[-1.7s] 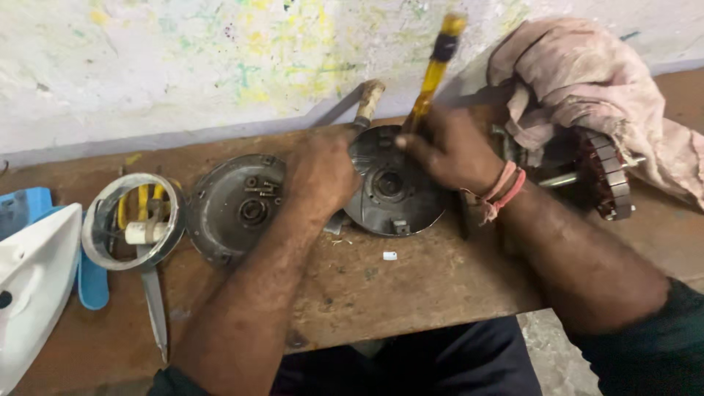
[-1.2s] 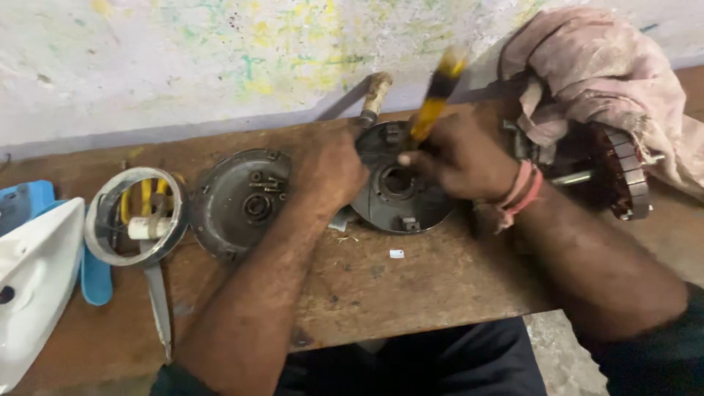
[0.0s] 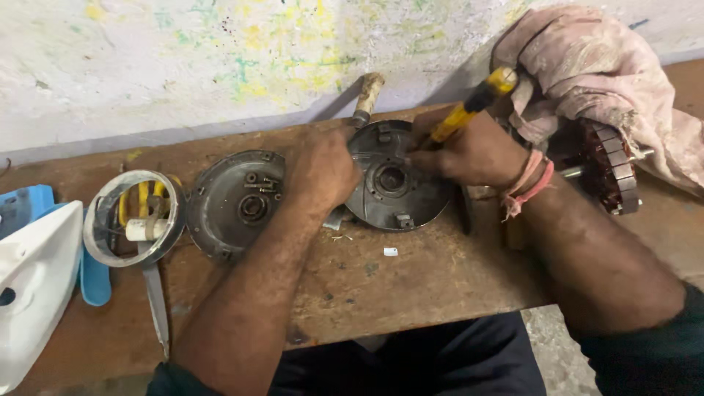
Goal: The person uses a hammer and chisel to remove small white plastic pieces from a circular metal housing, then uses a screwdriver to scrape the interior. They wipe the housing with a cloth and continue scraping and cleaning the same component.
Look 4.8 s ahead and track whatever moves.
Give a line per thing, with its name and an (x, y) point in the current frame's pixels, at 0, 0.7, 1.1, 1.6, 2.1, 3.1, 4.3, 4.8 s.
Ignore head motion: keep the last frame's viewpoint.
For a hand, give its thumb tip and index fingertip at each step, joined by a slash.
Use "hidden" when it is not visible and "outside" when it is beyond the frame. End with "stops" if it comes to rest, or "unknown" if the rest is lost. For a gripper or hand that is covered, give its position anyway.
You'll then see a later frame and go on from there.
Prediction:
yellow-handled screwdriver: (456, 119) (431, 161) (437, 133) (452, 126) (450, 133) (449, 126) (407, 117) (426, 105)
right hand: (407, 165)/(409, 153) (401, 175)/(402, 166) (403, 174)/(401, 166) (409, 172)/(409, 162) (410, 175)/(412, 165) (413, 172)/(415, 164) (397, 162)/(396, 151) (392, 163)/(396, 152)

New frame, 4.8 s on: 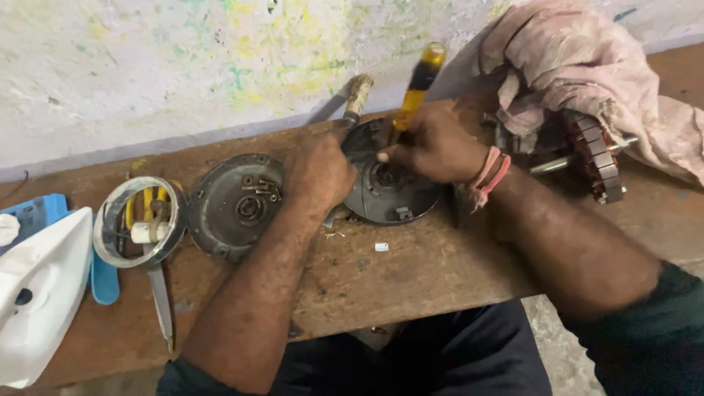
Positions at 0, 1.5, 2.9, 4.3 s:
yellow-handled screwdriver: (412, 102) (411, 112) (430, 116) (423, 114)
right hand: (382, 160)/(386, 149) (387, 164)/(391, 158) (397, 164)/(395, 155) (398, 161)/(391, 151)

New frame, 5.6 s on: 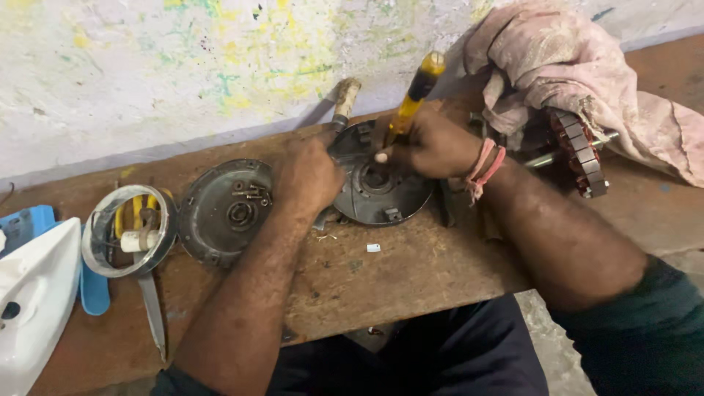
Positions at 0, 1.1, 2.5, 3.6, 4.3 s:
round dark metal housing: (380, 174) (386, 169) (376, 136) (368, 133) (355, 128)
yellow-handled screwdriver: (410, 108) (460, 51) (449, 149) (439, 158) hidden
pink cloth: (559, 73) (559, 73) (559, 73) (650, 53) (487, 153)
left hand: (332, 165)/(335, 130) (341, 146)/(343, 113) (333, 131)/(330, 110) (329, 127)/(322, 103) (318, 122)/(312, 112)
right hand: (379, 162)/(380, 160) (410, 95)/(408, 90) (459, 112)/(468, 109) (679, 83)/(679, 38) (532, 140)/(536, 110)

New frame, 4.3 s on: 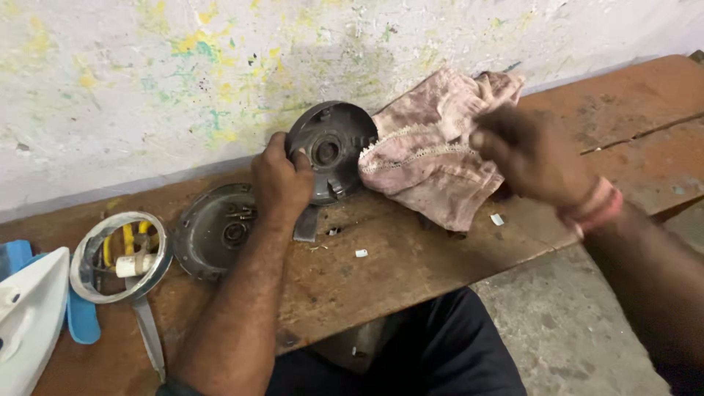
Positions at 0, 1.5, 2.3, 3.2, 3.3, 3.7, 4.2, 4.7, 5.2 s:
round dark metal housing: (331, 152) (334, 155) (333, 152) (338, 133) (339, 132) (337, 138) (339, 131) (335, 138) (331, 142)
pink cloth: (440, 145) (444, 140) (435, 166) (435, 151) (436, 152) (438, 142) (430, 156) (436, 152) (431, 157)
left hand: (300, 148)/(294, 141) (304, 148)/(297, 143) (304, 148)/(296, 139) (322, 158)/(313, 122) (322, 160)/(314, 121) (319, 162)/(310, 124) (321, 163)/(313, 125) (318, 163)/(307, 124) (314, 162)/(303, 127)
right hand: (468, 147)/(468, 128) (436, 188)/(421, 181) (429, 154)/(435, 159) (340, 159)/(346, 142) (338, 161)/(343, 144) (358, 179)/(341, 159) (337, 149)/(341, 146) (349, 172)/(338, 161) (354, 180)/(349, 157)

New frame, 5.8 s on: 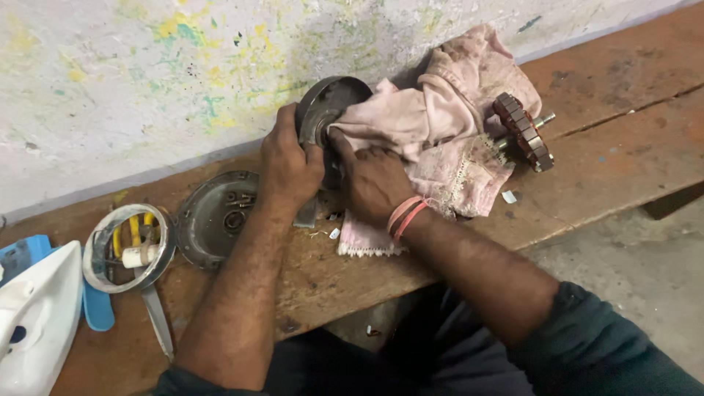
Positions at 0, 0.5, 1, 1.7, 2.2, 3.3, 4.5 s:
round dark metal housing: (328, 121) (335, 128) (329, 116) (339, 116) (339, 117) (348, 109) (355, 108)
pink cloth: (435, 132) (448, 126) (435, 141) (444, 134) (446, 139) (454, 128) (448, 135)
left hand: (312, 134)/(301, 101) (311, 139)/(296, 100) (310, 141)/(295, 104) (315, 140)/(303, 102) (315, 142)/(303, 103) (338, 143)/(323, 97) (339, 145)/(326, 91)
right hand: (345, 174)/(339, 125) (366, 119)/(350, 123) (336, 174)/(336, 125) (341, 155)/(331, 134) (345, 159)/(336, 133) (356, 132)/(358, 121) (360, 131)/(364, 127)

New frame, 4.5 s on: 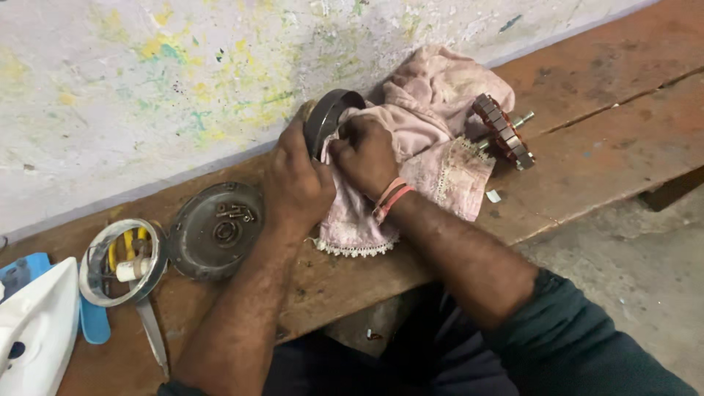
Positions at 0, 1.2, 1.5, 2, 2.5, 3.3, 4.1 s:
round dark metal housing: (329, 121) (317, 117) (318, 121) (307, 126) (304, 142) (305, 117) (315, 125)
left hand: (316, 157)/(299, 106) (310, 157)/(290, 117) (306, 158)/(281, 118) (300, 157)/(277, 117) (279, 155)/(266, 126) (295, 159)/(281, 117) (304, 156)/(290, 117)
right hand: (338, 142)/(343, 137) (327, 167)/(329, 143) (328, 179)/(324, 153) (347, 142)/(344, 120) (370, 122)/(381, 93) (315, 170)/(300, 153) (329, 144)/(333, 135)

